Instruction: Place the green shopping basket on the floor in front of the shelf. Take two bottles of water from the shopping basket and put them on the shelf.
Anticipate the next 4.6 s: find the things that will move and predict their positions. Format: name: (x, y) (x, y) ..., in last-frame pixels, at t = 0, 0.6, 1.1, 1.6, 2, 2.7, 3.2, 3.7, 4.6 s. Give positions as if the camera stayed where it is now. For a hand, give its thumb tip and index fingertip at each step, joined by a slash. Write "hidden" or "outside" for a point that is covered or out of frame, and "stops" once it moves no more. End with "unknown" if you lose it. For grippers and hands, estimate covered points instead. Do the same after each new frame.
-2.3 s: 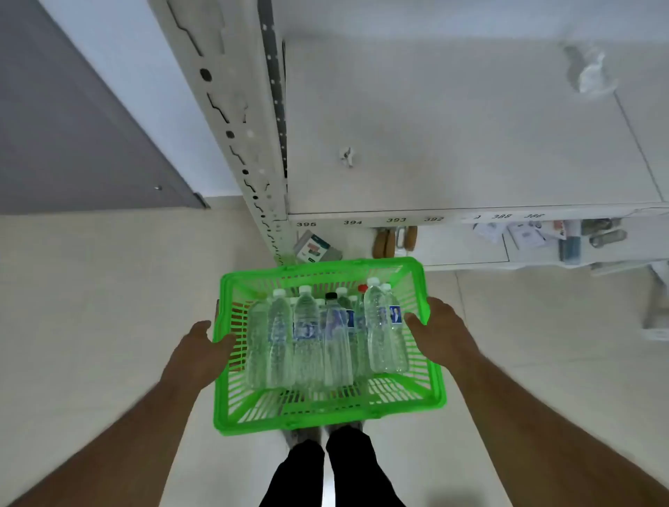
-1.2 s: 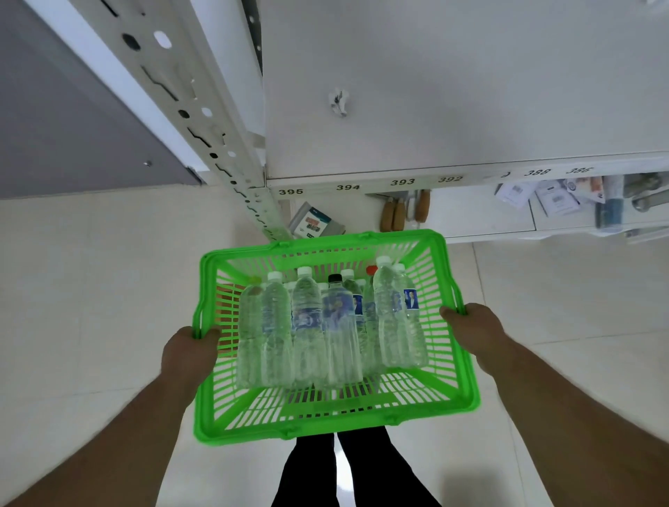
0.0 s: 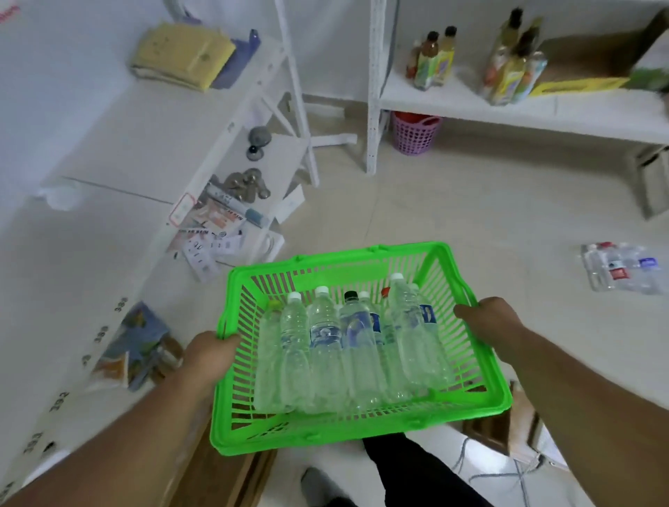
green shopping basket: (358, 348) (431, 242) (425, 184) (422, 175) (415, 194) (410, 197) (413, 204) stops
clear bottle with white cap: (296, 351) (296, 351) (296, 351) (296, 351) (296, 351) (296, 351) (296, 351) (388, 185) (392, 129)
clear bottle with white cap: (327, 349) (327, 349) (327, 349) (327, 349) (327, 349) (327, 349) (327, 349) (400, 184) (414, 118)
left hand: (242, 335)/(233, 354) (350, 188)/(340, 199) (363, 127)/(357, 134) (377, 127)/(370, 136) (375, 156)/(369, 161) (374, 169)/(368, 171) (394, 179)/(381, 181) (394, 188)/(379, 191) (396, 138)/(391, 134)
right hand: (454, 310)/(468, 326) (540, 215)/(548, 229) (511, 153)/(514, 161) (490, 142)/(492, 148) (463, 173)/(466, 176) (455, 175)/(463, 176) (401, 171)/(406, 175) (396, 171)/(406, 176) (413, 112)/(418, 112)

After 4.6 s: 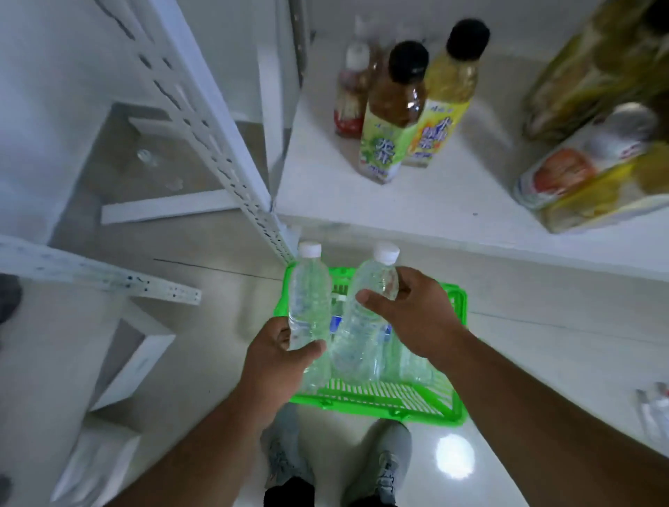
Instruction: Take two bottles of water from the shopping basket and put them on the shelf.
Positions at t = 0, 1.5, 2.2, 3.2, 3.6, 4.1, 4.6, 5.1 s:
clear bottle with white cap: (309, 316) hidden hidden outside outside outside outside outside
clear bottle with white cap: (365, 314) hidden hidden outside outside outside outside outside

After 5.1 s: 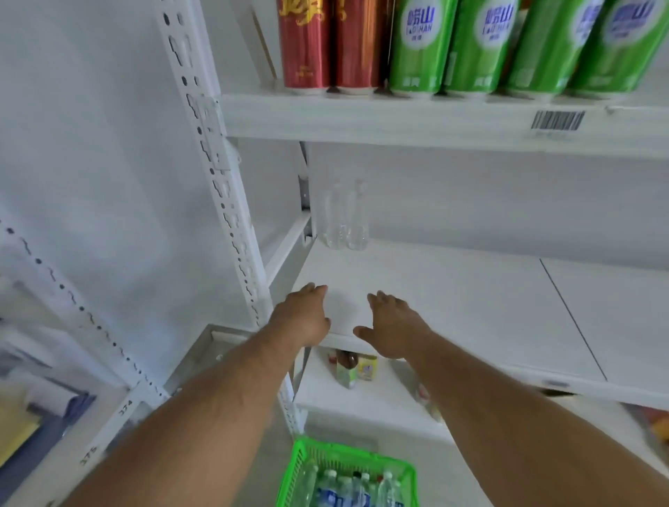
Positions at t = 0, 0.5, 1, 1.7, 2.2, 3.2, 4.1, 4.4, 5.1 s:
clear bottle with black cap: (364, 492) (364, 492) (364, 492) (364, 492) (364, 492) (331, 447) (320, 397) (322, 345) (329, 253)
clear ribbed bottle with white cap: (386, 492) (386, 492) (386, 492) (386, 492) (386, 492) (370, 444) (415, 382) (394, 321) (372, 243)
left hand: (328, 316)/(324, 280) (335, 433)/(335, 392) (300, 490)/(306, 456) outside/(314, 498) outside/(339, 503) (340, 471)/(333, 454) (340, 423)/(316, 386) (341, 368)/(315, 333) (343, 273)/(326, 256)
right hand: (356, 325)/(372, 295) (358, 438)/(371, 395) (343, 498)/(362, 466) outside (374, 494)/(394, 503) (366, 429)/(374, 432) (397, 339)/(406, 347) (380, 292)/(394, 291) (366, 229)/(381, 225)

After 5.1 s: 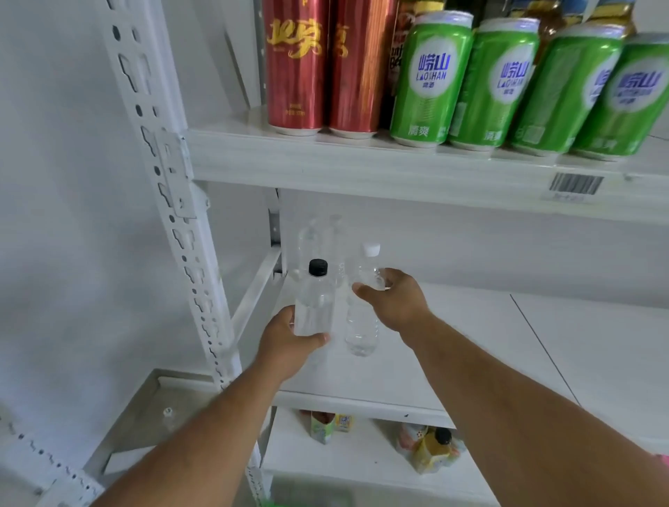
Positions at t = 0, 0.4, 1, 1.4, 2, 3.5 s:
clear bottle with black cap: (314, 310) (314, 284) (308, 268) stops
clear ribbed bottle with white cap: (365, 300) (353, 278) (336, 264) (334, 268) stops
left hand: (330, 332)/(309, 311) (329, 300)/(315, 284) (319, 282)/(309, 268) (318, 282)/(307, 268) (315, 294)/(291, 274) (340, 460)/(334, 410)
right hand: (356, 282)/(370, 276) (345, 264)/(363, 253) (330, 250)/(347, 241) (327, 258)/(345, 248) (328, 260)/(346, 252) (370, 468)/(387, 417)

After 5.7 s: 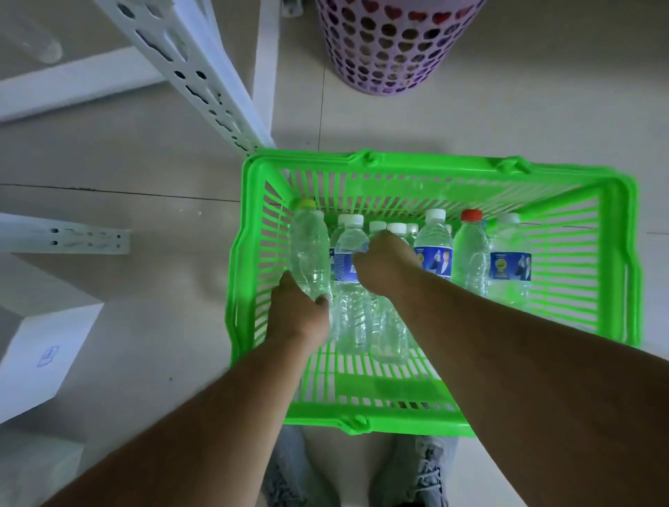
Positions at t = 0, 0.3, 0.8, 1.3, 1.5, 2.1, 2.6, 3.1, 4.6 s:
clear bottle with lime cap: (310, 261) (309, 263) (317, 280) hidden hidden hidden hidden hidden hidden
left hand: (324, 293)/(287, 273) (331, 291)/(295, 284) (341, 312)/(313, 303) unknown
right hand: (365, 260)/(370, 258) (346, 257)/(352, 261) (352, 256)/(382, 250) unknown

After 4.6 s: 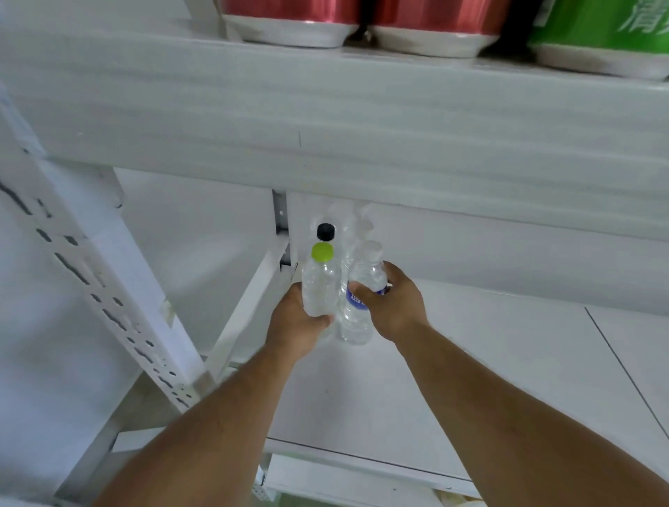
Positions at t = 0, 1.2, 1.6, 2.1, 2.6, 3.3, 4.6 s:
left hand: (332, 314)/(319, 289) (323, 323)/(314, 298) (320, 350)/(300, 314) (318, 433)/(315, 367) outside outside outside
right hand: (352, 281)/(370, 267) (351, 310)/(366, 285) (366, 333)/(391, 310) (364, 437)/(386, 374) outside outside outside

